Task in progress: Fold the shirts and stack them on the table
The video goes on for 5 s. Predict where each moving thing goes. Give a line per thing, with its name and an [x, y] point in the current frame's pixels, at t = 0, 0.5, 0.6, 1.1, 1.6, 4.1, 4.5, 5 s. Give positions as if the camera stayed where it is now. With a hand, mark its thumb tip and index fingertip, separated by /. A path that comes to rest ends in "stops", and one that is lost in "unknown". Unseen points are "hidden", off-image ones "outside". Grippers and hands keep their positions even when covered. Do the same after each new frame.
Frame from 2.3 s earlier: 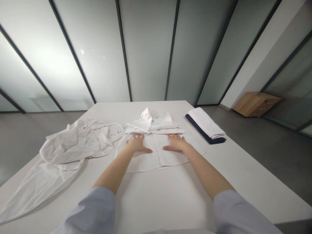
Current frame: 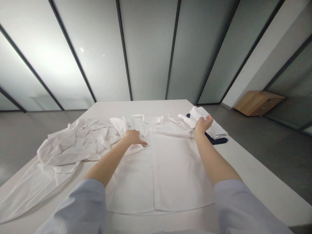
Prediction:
white long-sleeved shirt: [155, 155] [154, 156] [155, 159] [156, 163] [156, 162] [156, 153] stops
left hand: [147, 144]/[139, 136] [149, 138]/[141, 128] [150, 141]/[141, 128] [149, 122]/[148, 123] unknown
right hand: [197, 116]/[196, 111] [166, 134]/[166, 129] [167, 135]/[168, 131] [161, 123]/[161, 123] [156, 135]/[159, 131] [188, 114]/[188, 113] [153, 147]/[150, 143] [166, 137]/[167, 132]

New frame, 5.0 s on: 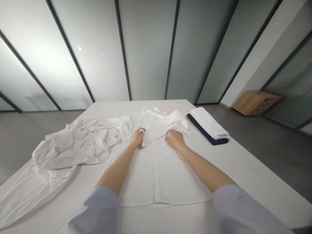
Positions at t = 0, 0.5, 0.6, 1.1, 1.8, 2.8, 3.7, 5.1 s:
white long-sleeved shirt: [156, 154] [155, 153] [155, 152] [155, 153] [154, 154] [154, 162] [155, 163] [155, 157]
left hand: [142, 133]/[146, 131] [133, 131]/[134, 141] [131, 134]/[132, 140] [133, 147]/[136, 141] [137, 135]/[137, 132] [143, 136]/[142, 132] stops
right hand: [166, 137]/[168, 132] [166, 136]/[170, 132] [166, 136]/[170, 134] [180, 128]/[180, 124] [179, 127]/[179, 124] [172, 123]/[171, 122] [178, 121]/[180, 123] [168, 136]/[168, 131]

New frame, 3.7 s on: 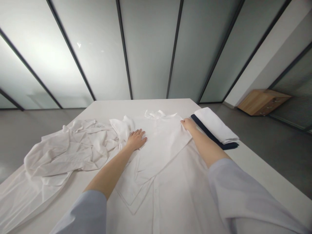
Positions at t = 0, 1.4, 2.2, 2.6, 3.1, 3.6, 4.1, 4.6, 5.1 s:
white long-sleeved shirt: [157, 166] [157, 161] [157, 161] [157, 160] [157, 161] [159, 159] [159, 160] stops
left hand: [145, 138]/[145, 132] [144, 137]/[143, 134] [133, 136]/[137, 137] [124, 131]/[128, 129] [139, 132]/[143, 131] [141, 135]/[141, 125] [134, 135]/[137, 125] [125, 129]/[128, 123] [128, 129]/[131, 122]
right hand: [182, 122]/[183, 123] [171, 138]/[171, 133] [171, 138]/[171, 133] [171, 138]/[171, 134] [146, 140]/[143, 134] [190, 129]/[191, 127] [197, 140]/[193, 138] [202, 150]/[198, 146] [212, 159]/[210, 153]

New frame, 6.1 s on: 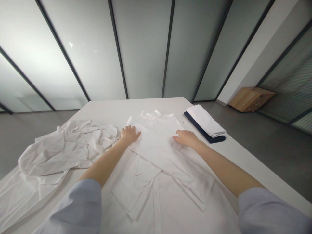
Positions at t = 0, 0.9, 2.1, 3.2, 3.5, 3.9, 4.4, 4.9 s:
white long-sleeved shirt: [155, 166] [156, 169] [153, 170] [154, 172] [154, 172] [154, 163] [154, 148] [153, 138]
left hand: [140, 132]/[135, 129] [138, 135]/[139, 129] [141, 128]/[138, 122] [148, 132]/[144, 126] [151, 135]/[146, 128] [153, 134]/[147, 127] [154, 138]/[146, 132] [151, 132]/[144, 126]
right hand: [173, 137]/[175, 135] [170, 137]/[172, 133] [160, 125]/[157, 122] [154, 131]/[158, 125] [155, 130]/[158, 124] [154, 135]/[157, 129] [155, 130]/[158, 124] [156, 138]/[159, 131]

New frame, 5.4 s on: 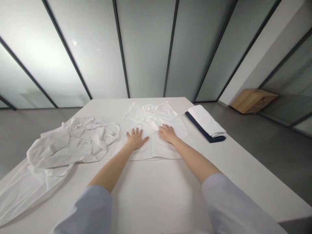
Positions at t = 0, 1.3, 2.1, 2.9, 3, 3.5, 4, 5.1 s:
white long-sleeved shirt: [153, 131] [154, 126] [155, 125] [154, 128] [156, 131] [154, 131] [155, 145] [155, 134]
left hand: [148, 137]/[142, 130] [147, 140]/[145, 134] [146, 144]/[151, 140] [131, 138]/[134, 136] [130, 134]/[134, 132] [133, 128]/[133, 127] [132, 132]/[133, 132] [152, 133]/[148, 127]
right hand: [159, 131]/[159, 128] [166, 137]/[166, 132] [162, 145]/[158, 141] [182, 140]/[177, 138] [185, 138]/[178, 136] [174, 128]/[172, 127] [183, 134]/[181, 132] [179, 108]/[178, 105]

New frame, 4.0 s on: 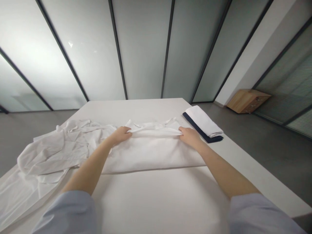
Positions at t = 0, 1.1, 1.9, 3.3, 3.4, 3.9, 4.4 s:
white long-sleeved shirt: [153, 147] [153, 136] [152, 136] [152, 129] stops
left hand: [129, 134]/[131, 134] [151, 135]/[146, 128] [135, 131]/[133, 125] [152, 133]/[149, 130] [153, 134]/[149, 130] [135, 135]/[130, 130] [139, 139]/[141, 133]
right hand: [181, 135]/[179, 134] [177, 109]/[176, 106] [166, 130]/[170, 127] [160, 127]/[163, 125] [159, 129]/[160, 127] [172, 133]/[175, 129] [173, 130]/[175, 125]

